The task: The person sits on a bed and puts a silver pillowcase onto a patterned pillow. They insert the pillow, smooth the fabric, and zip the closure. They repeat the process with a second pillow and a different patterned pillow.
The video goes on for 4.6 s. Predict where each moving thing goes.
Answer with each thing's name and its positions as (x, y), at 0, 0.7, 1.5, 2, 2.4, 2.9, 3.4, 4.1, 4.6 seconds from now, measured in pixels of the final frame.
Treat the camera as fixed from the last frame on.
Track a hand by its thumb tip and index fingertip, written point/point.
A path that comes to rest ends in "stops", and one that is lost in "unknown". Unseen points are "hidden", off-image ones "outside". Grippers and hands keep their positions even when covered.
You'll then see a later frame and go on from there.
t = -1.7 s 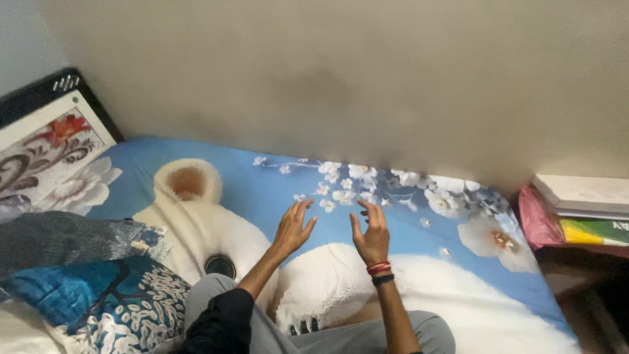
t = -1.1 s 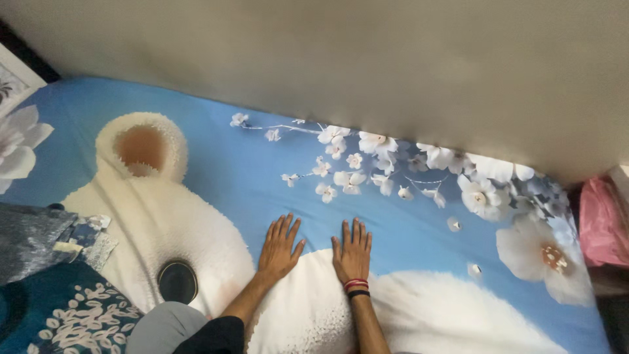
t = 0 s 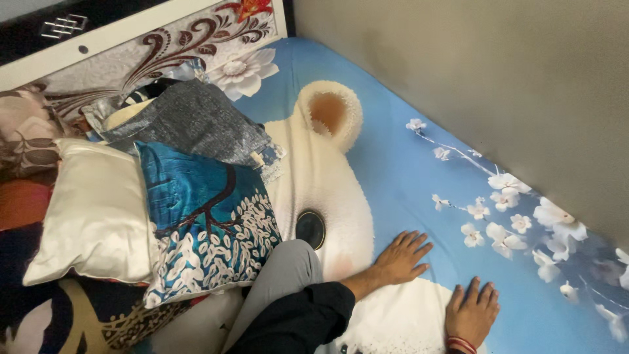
teal pillow with tree pattern: (206, 224) (206, 224) (340, 184) outside (541, 352) (510, 334) (483, 322) (495, 320) (483, 339)
left hand: (428, 267)/(431, 243) (324, 171)/(316, 155) (305, 184)/(302, 173) (440, 257)/(434, 246) (551, 335)/(573, 305) (478, 276)/(466, 254) (458, 273)/(455, 239) (453, 284)/(421, 267) (378, 212)/(366, 203)
right hand: (460, 287)/(478, 279) (269, 314)/(277, 250) (367, 238)/(370, 237) outside/(497, 342) outside outside (544, 349)/(577, 345) outside (477, 336)/(506, 325)

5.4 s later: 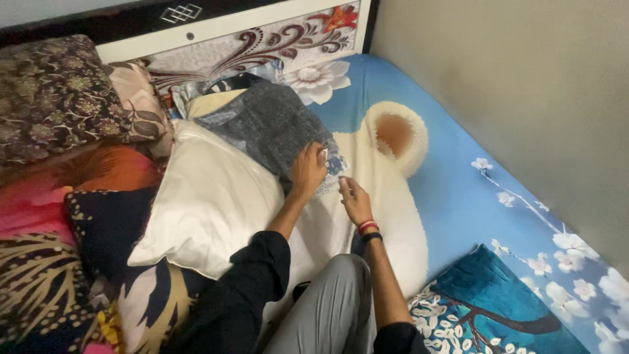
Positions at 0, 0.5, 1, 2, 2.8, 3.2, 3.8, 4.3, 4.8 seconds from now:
silver pillowcase: (270, 126) (307, 168) (322, 170) (309, 181) (305, 166) (336, 172) (476, 271) (465, 287) (440, 294)
white satin pillow: (209, 202) (220, 230) (233, 232) (187, 176) stops
cream cloth cover: hidden hidden hidden (352, 236) (324, 228) stops
left hand: (324, 156)/(320, 151) (289, 183)/(274, 167) (294, 172)/(287, 169) (340, 244)/(325, 225) (348, 206)/(340, 199) (374, 208)/(372, 201) (425, 221)/(423, 212) (421, 252)/(401, 242) (400, 255)/(393, 234)
right hand: (339, 185)/(341, 177) (348, 193)/(350, 186) (372, 220)/(381, 218) (360, 224)/(363, 222) (357, 215)/(360, 219) (384, 195)/(365, 194) (541, 295)/(536, 289) outside outside

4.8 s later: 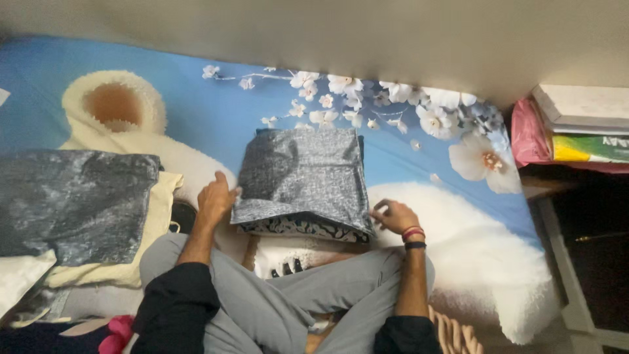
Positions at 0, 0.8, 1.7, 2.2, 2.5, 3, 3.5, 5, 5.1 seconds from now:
silver pillowcase: (300, 177) (308, 191) (318, 195) (319, 199) (318, 198) (317, 201) (313, 194) (289, 186) (288, 187)
left hand: (239, 186)/(220, 176) (329, 179)/(328, 164) (370, 171)/(372, 167) (365, 173)/(364, 172) (366, 178)/(362, 175) (356, 166)/(349, 167) (260, 148)/(256, 148) (252, 162)/(239, 162) (249, 153)/(238, 151)
right hand: (370, 207)/(377, 206) (369, 168)/(368, 172) (374, 168)/(371, 167) (371, 171)/(371, 169) (372, 171)/(374, 167) (378, 168)/(378, 165) (380, 166)/(380, 164) (336, 145)/(342, 132) (335, 150)/(343, 135)

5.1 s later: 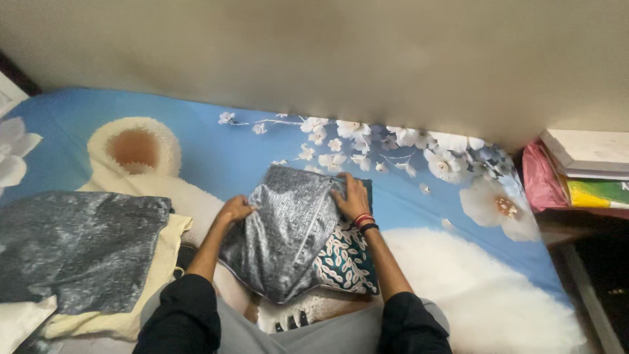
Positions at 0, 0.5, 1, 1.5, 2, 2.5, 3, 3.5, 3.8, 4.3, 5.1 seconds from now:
teal pillow with tree pattern: (344, 256) (344, 256) (344, 256) (344, 256) (344, 256) (399, 213) (425, 186) (406, 214) (406, 214) (405, 207) (304, 252)
silver pillowcase: (285, 228) (323, 190) (325, 233) (330, 253) (311, 219) (299, 212) (290, 203) (276, 189) (277, 194) (262, 202) (262, 202)
left hand: (248, 193)/(237, 191) (310, 208)/(299, 200) (262, 232)/(266, 224) (285, 226)/(280, 216) (257, 195)/(242, 199) (260, 199)/(247, 197) (260, 186)/(256, 188) (242, 174)/(228, 166) (275, 195)/(263, 176) (291, 221)/(289, 200) (266, 193)/(276, 198)
right hand: (333, 192)/(341, 178) (362, 209)/(356, 207) (362, 217)/(359, 211) (371, 214)/(375, 216) (368, 208)/(368, 214) (445, 194)/(451, 191) (489, 169)/(500, 162) (294, 226)/(298, 205) (323, 212)/(330, 193) (369, 207)/(379, 190) (272, 305)/(280, 286)

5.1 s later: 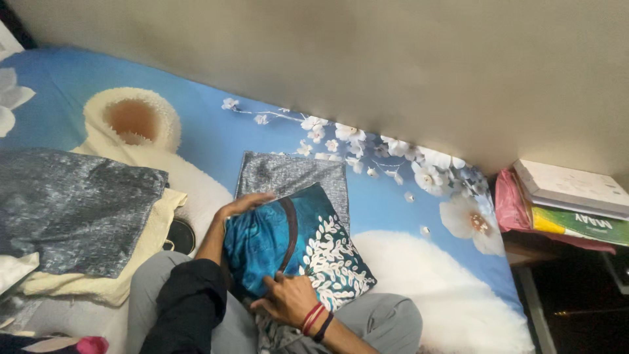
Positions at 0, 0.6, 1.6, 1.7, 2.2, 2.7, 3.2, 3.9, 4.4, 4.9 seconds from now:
teal pillow with tree pattern: (297, 249) (292, 258) (301, 282) (301, 283) (301, 282) (302, 285) (292, 273) (296, 270) (298, 271) (297, 266)
silver pillowcase: (293, 177) (293, 177) (338, 185) (340, 182) (347, 180) (353, 176) (323, 182) (280, 197) (281, 195) (293, 194)
left hand: (265, 189)/(272, 196) (280, 195)/(277, 196) (296, 216)/(298, 214) (298, 218)/(300, 213) (311, 208)/(308, 198) (329, 204)/(325, 200) (241, 205)/(244, 199) (234, 207)/(239, 195) (230, 207)/(238, 202) (237, 214)/(241, 208)
right hand: (263, 294)/(272, 277) (339, 235)/(356, 242) (314, 226)/(316, 226) (314, 227)/(316, 228) (315, 227)/(316, 225) (312, 229)/(311, 225) (319, 221)/(318, 220) (223, 244)/(242, 214) (242, 229)/(254, 208) (247, 227)/(260, 210)

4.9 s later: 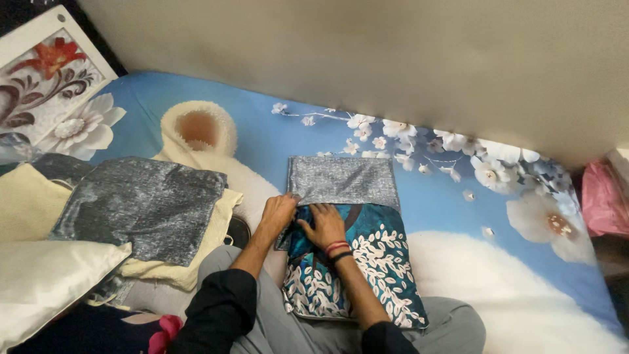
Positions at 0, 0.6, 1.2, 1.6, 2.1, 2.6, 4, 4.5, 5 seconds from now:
teal pillow with tree pattern: (352, 259) (353, 256) (359, 260) (369, 269) (368, 272) (354, 264) (349, 255) (349, 250) (345, 250)
silver pillowcase: (342, 182) (352, 185) (355, 188) (367, 191) (368, 196) (369, 196) (342, 185) stops
left hand: (293, 209)/(296, 203) (304, 212)/(303, 210) (387, 210)/(382, 206) (404, 215)/(402, 213) (405, 217)/(406, 215) (365, 216)/(377, 206) (282, 209)/(281, 209) (287, 216)/(284, 215) (305, 210)/(303, 197)
right hand: (302, 221)/(314, 204) (321, 223)/(327, 212) (396, 236)/(409, 228) (401, 238)/(409, 228) (401, 240)/(409, 226) (397, 235)/(404, 226) (299, 218)/(299, 215) (301, 214)/(301, 211) (322, 219)/(326, 217)

